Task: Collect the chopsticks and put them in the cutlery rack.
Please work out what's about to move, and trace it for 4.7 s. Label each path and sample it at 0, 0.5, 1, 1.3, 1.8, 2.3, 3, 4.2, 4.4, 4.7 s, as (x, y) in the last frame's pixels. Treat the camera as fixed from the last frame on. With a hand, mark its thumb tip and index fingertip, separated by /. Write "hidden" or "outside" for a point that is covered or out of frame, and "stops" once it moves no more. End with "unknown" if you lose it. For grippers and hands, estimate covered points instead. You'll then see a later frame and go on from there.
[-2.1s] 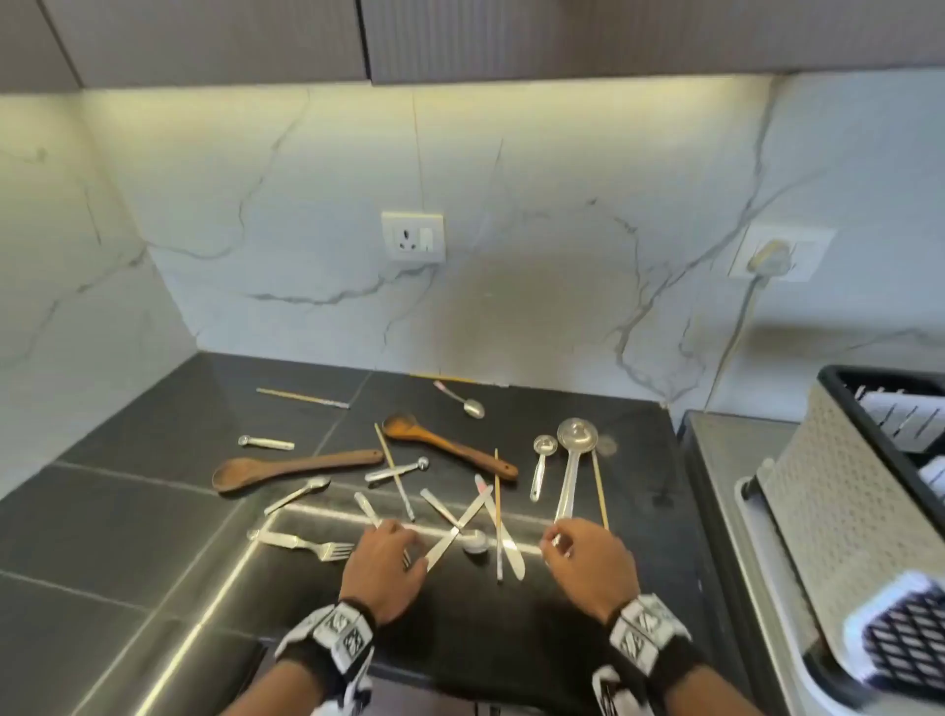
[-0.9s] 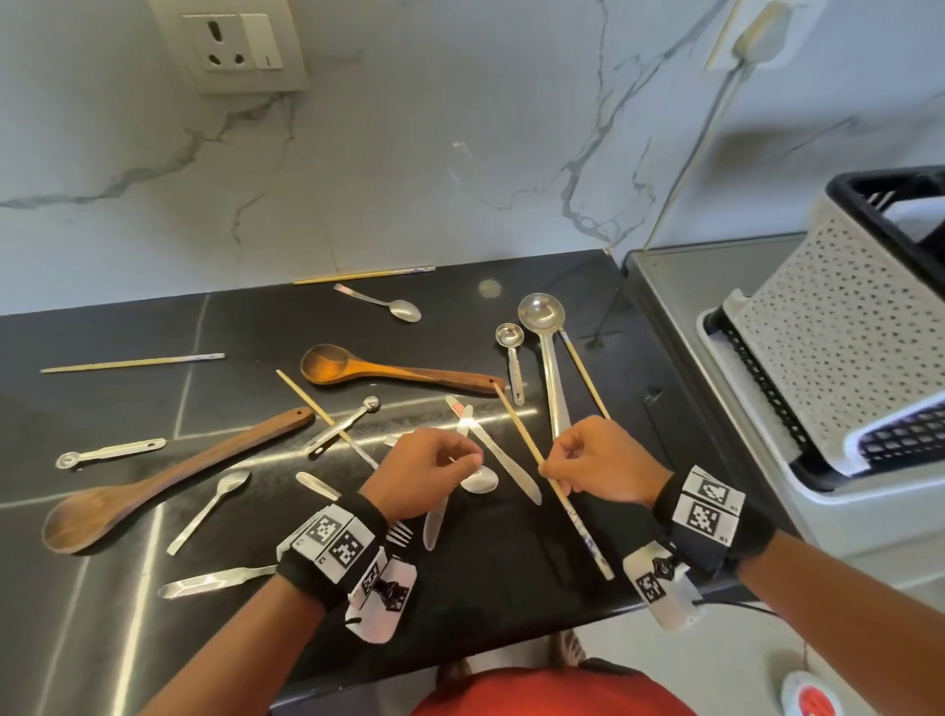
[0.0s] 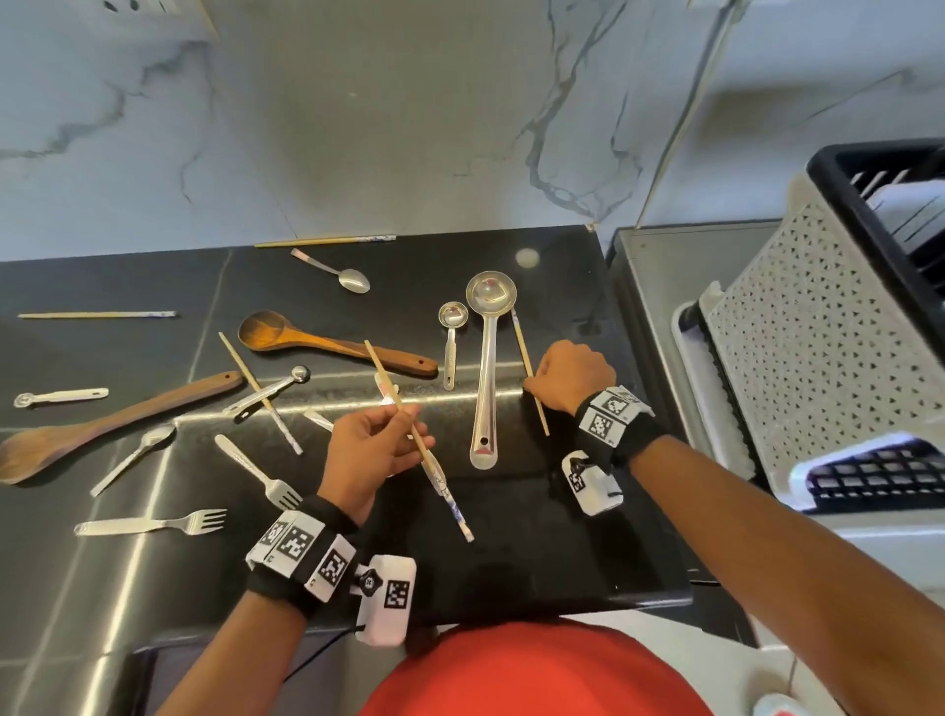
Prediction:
wooden chopstick with patterned end: (418, 440) (461, 417) (532, 421) (471, 422) (279, 428) (155, 393) (175, 371) (212, 404) (200, 416) (167, 438)
wooden chopstick with patterned end: (530, 372) (609, 387) (548, 418) (481, 423) (293, 420) (168, 384) (193, 366) (226, 395) (212, 408) (183, 430)
wooden chopstick with patterned end: (325, 241) (325, 241) (325, 241) (325, 241) (325, 241) (321, 240) (360, 256) (247, 381) (245, 405) (213, 421)
left hand: (414, 407)/(424, 414) (468, 395)/(477, 389) (532, 431)/(544, 425) (481, 433)/(494, 423) (275, 416)/(294, 412) (153, 378)/(167, 371) (175, 357)/(183, 347) (199, 386)/(216, 378) (191, 400)/(203, 390) (156, 418)/(169, 409)
right hand: (524, 384)/(545, 382) (626, 402)/(622, 395) (564, 399)/(554, 372) (485, 387)/(461, 319) (336, 342)/(327, 323) (383, 262)/(374, 249) (388, 257)/(397, 260) (282, 404)/(283, 405) (271, 431)/(269, 427) (245, 447)/(240, 439)

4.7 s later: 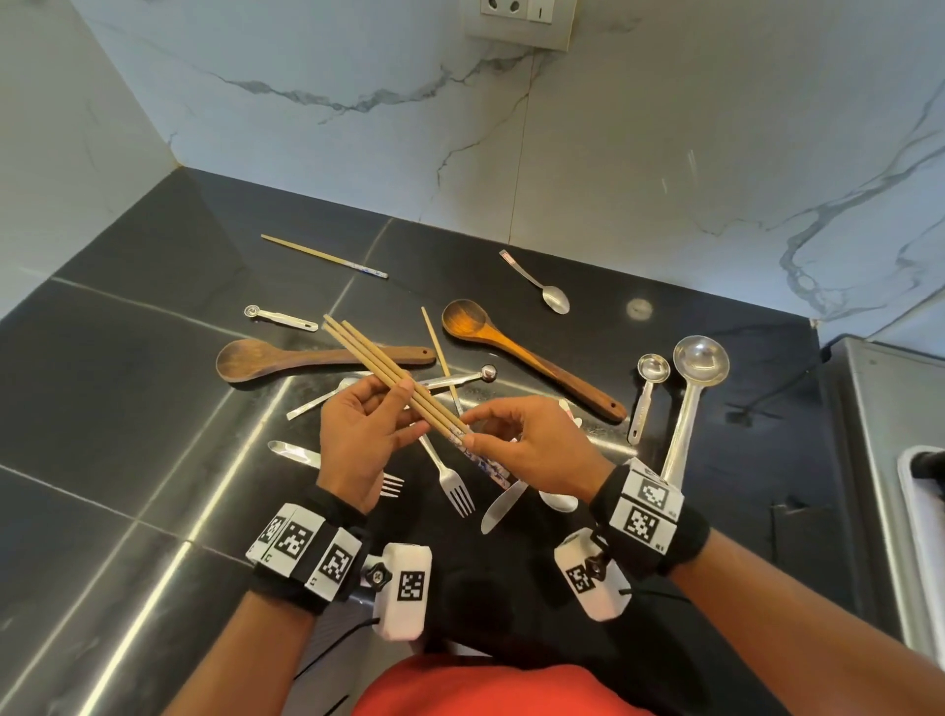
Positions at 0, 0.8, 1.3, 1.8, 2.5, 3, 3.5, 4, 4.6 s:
wooden chopstick with patterned end: (413, 406) (344, 410) (336, 406) (375, 410) (367, 414) (326, 400) (267, 388) (208, 367) (254, 373)
wooden chopstick with patterned end: (418, 400) (350, 406) (340, 402) (379, 405) (369, 406) (328, 394) (268, 381) (208, 359) (254, 365)
wooden chopstick with patterned end: (427, 396) (364, 407) (358, 404) (391, 401) (375, 403) (332, 389) (280, 380) (228, 363) (271, 366)
wooden chopstick with patterned end: (447, 375) (447, 375) (452, 373) (493, 344) (385, 395) (342, 383) (288, 373) (234, 355) (278, 359)
wooden chopstick with patterned end: (325, 255) (325, 255) (325, 255) (325, 255) (325, 255) (325, 255) (325, 255) (317, 253) (326, 282)
left hand: (403, 381)/(412, 377) (352, 394)/(351, 381) (346, 395)/(348, 378) (376, 390)/(383, 379) (366, 394)/(375, 388) (336, 386)/(342, 376) (276, 369)/(280, 355) (222, 355)/(228, 340) (259, 359)/(268, 346)
right hand: (468, 438)/(459, 426) (426, 419)/(433, 434) (463, 413)/(486, 415) (561, 345)/(559, 354) (461, 434)/(451, 421) (399, 420)/(386, 408) (324, 389)/(324, 412) (344, 281)/(355, 265) (368, 312)/(364, 313)

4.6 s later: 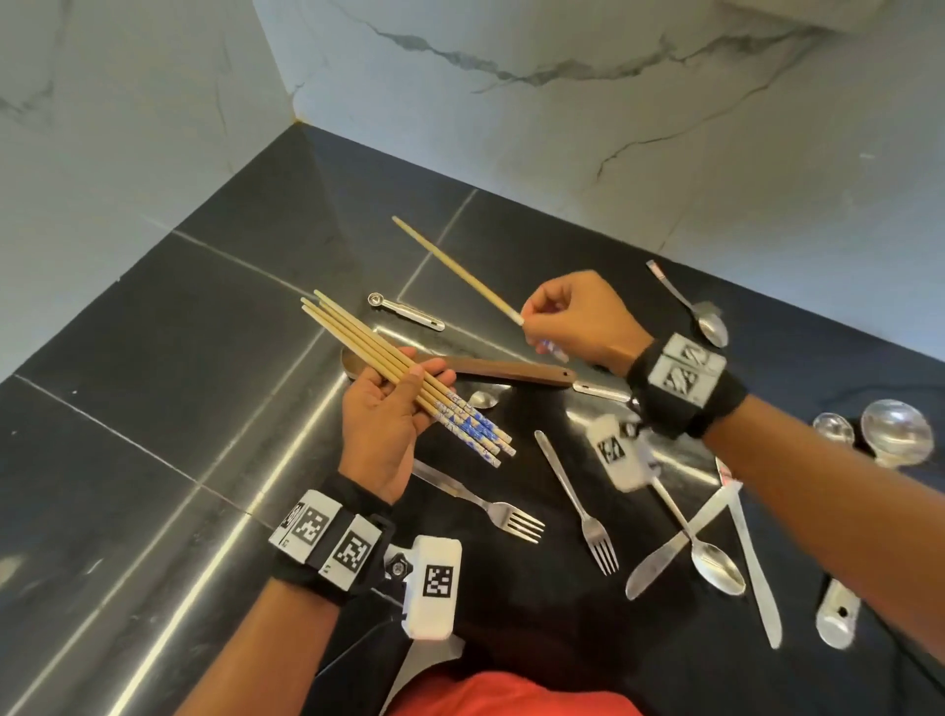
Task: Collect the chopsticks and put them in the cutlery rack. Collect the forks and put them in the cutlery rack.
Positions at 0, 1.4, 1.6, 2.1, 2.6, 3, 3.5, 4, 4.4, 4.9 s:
wooden chopstick with patterned end: (400, 385) (709, 618) (744, 650) outside hidden hidden outside outside outside hidden
wooden chopstick with patterned end: (400, 376) (760, 647) (800, 688) outside hidden hidden outside hidden hidden hidden
wooden chopstick with patterned end: (413, 376) (770, 639) (809, 683) outside hidden hidden outside hidden hidden hidden
wooden chopstick with patterned end: (412, 365) (772, 630) (811, 675) outside hidden outside outside hidden hidden hidden
wooden chopstick with patterned end: (480, 288) (803, 644) (846, 695) outside hidden hidden hidden hidden hidden hidden
left hand: (408, 371)/(415, 355) (806, 657)/(798, 629) (838, 697)/(809, 646) outside unknown
right hand: (529, 332)/(525, 332) outside/(783, 710) outside outside unknown

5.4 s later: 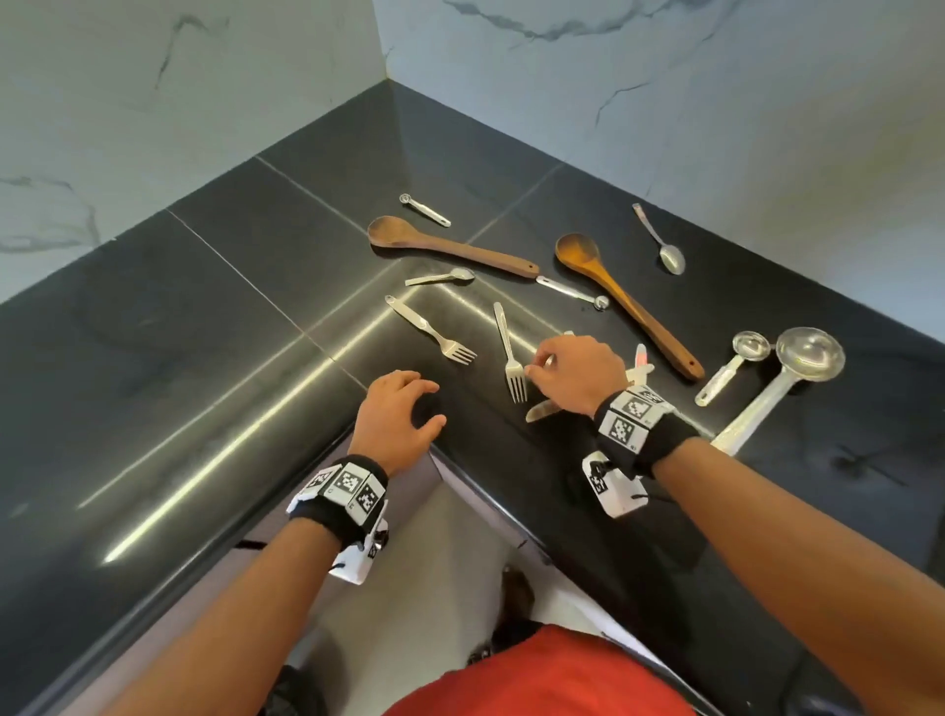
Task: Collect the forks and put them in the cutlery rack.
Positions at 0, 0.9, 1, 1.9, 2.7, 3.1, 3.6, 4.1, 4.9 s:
steel fork: (508, 351) (468, 290) (446, 276) (354, 282) (389, 325) (403, 323) (454, 352) (548, 393) outside
steel fork: (430, 329) (430, 329) (430, 329) (411, 322) (389, 331) (406, 329) (459, 357) (555, 442) outside
left hand: (442, 422)/(436, 396) (456, 320)/(463, 289) (435, 299)/(442, 277) (347, 287)/(354, 270) (393, 320)/(401, 307) (409, 320)/(418, 307) (443, 316)/(451, 299) (566, 376)/(580, 371) outside
right hand: (527, 367)/(535, 370) (456, 281)/(463, 287) (432, 264)/(440, 271) (455, 313)/(453, 311) (408, 270)/(411, 261) (423, 276)/(428, 260) (466, 309)/(466, 299) (562, 388)/(565, 379) outside

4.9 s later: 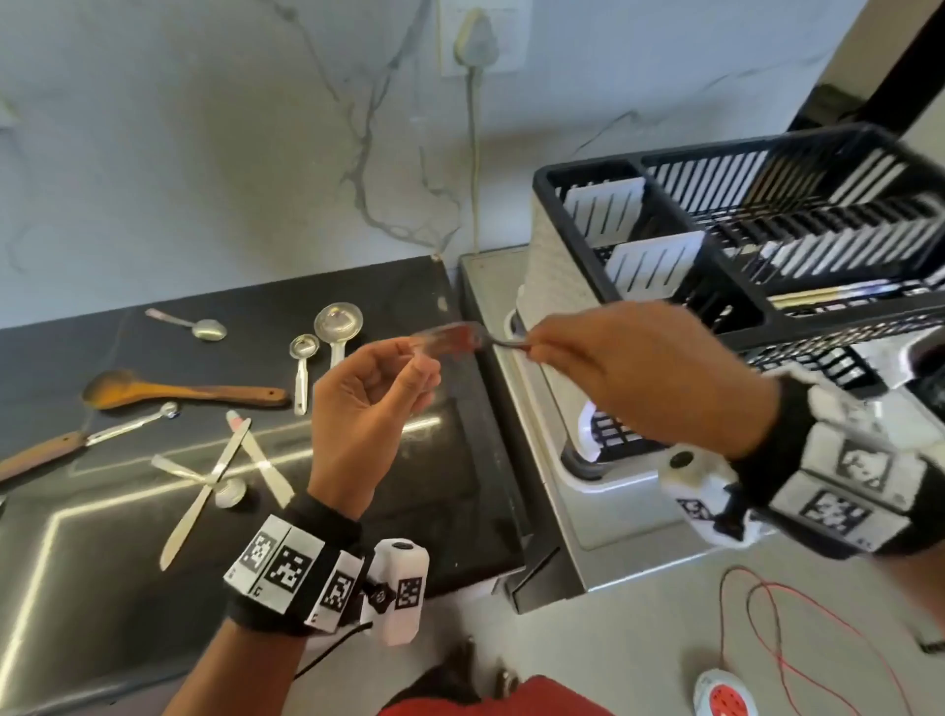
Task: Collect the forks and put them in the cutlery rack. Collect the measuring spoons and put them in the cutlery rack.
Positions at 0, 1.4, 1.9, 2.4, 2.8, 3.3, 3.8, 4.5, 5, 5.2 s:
steel fork: (509, 344) (660, 223) hidden hidden hidden hidden hidden hidden hidden hidden
steel fork: (514, 345) (711, 230) hidden hidden hidden hidden hidden hidden hidden hidden
larger steel measuring spoon: (301, 372) (301, 372) (301, 372) (301, 372) (303, 368) (236, 424) (126, 511) (19, 576) outside outside
small steel measuring spoon: (131, 425) (131, 425) (131, 425) (131, 425) (131, 425) (131, 425) (131, 425) (135, 423) (71, 444) (14, 570)
left hand: (430, 360)/(428, 343) (585, 297)/(588, 263) (337, 470)/(334, 451) (164, 549)/(144, 508) (159, 557)/(146, 511) (144, 521)/(146, 486) (89, 494)/(103, 477) outside outside outside
right hand: (544, 334)/(544, 351) (628, 197)/(617, 190) (331, 252)/(331, 249) (285, 393)/(304, 386) (295, 379)/(313, 380) (229, 427)/(235, 437) (112, 522)/(133, 529) (168, 411)/(174, 405) (69, 452)/(64, 452) (34, 520)/(21, 538)

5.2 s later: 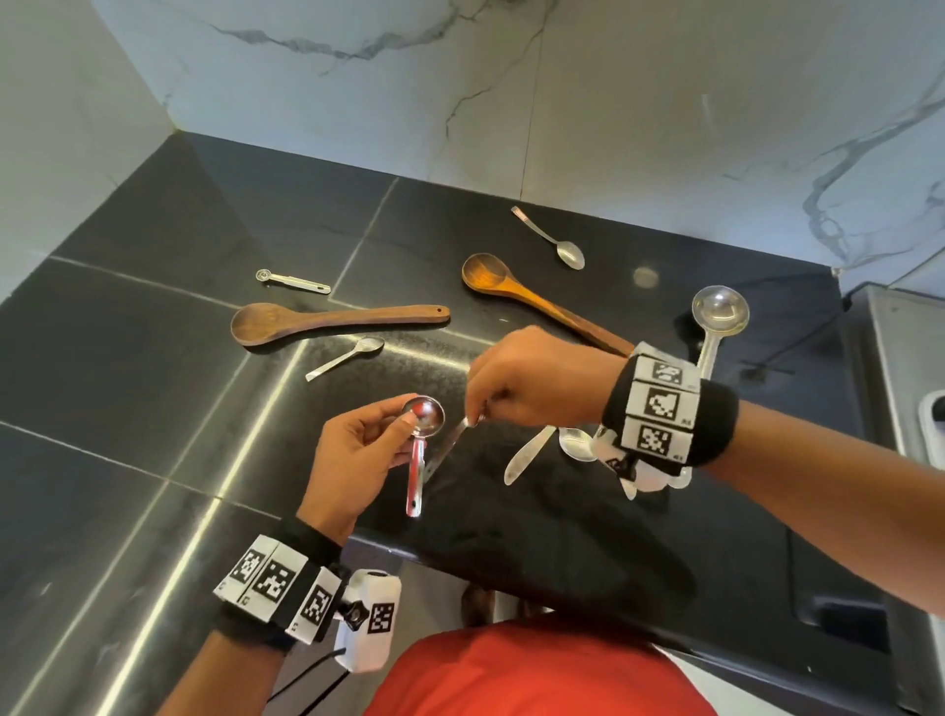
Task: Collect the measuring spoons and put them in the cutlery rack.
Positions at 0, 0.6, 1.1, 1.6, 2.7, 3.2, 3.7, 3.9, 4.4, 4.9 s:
larger steel measuring spoon: (418, 453) (485, 510) (428, 487) (252, 430) (372, 421) (481, 476) (594, 501) (686, 529) outside outside
small steel measuring spoon: (449, 444) (504, 489) (446, 472) (290, 409) (389, 422) (478, 467) (584, 486) (673, 509) outside outside
smallest steel measuring spoon: (292, 281) (292, 281) (292, 281) (292, 282) (380, 395) (475, 452) (590, 483) (680, 506) outside outside
left hand: (417, 419)/(426, 400) (466, 476)/(460, 447) (398, 443)/(402, 430) (212, 409)/(208, 387) (333, 407)/(335, 386) (439, 457)/(442, 441) (555, 471)/(569, 453) (648, 485)/(666, 471) outside outside
right hand: (481, 410)/(467, 421) (479, 446)/(465, 464) (408, 423)/(390, 440) (295, 280)/(297, 278) (367, 392)/(349, 388) (469, 453)/(462, 466) (596, 497)/(598, 513) (689, 525)/(683, 548) outside outside

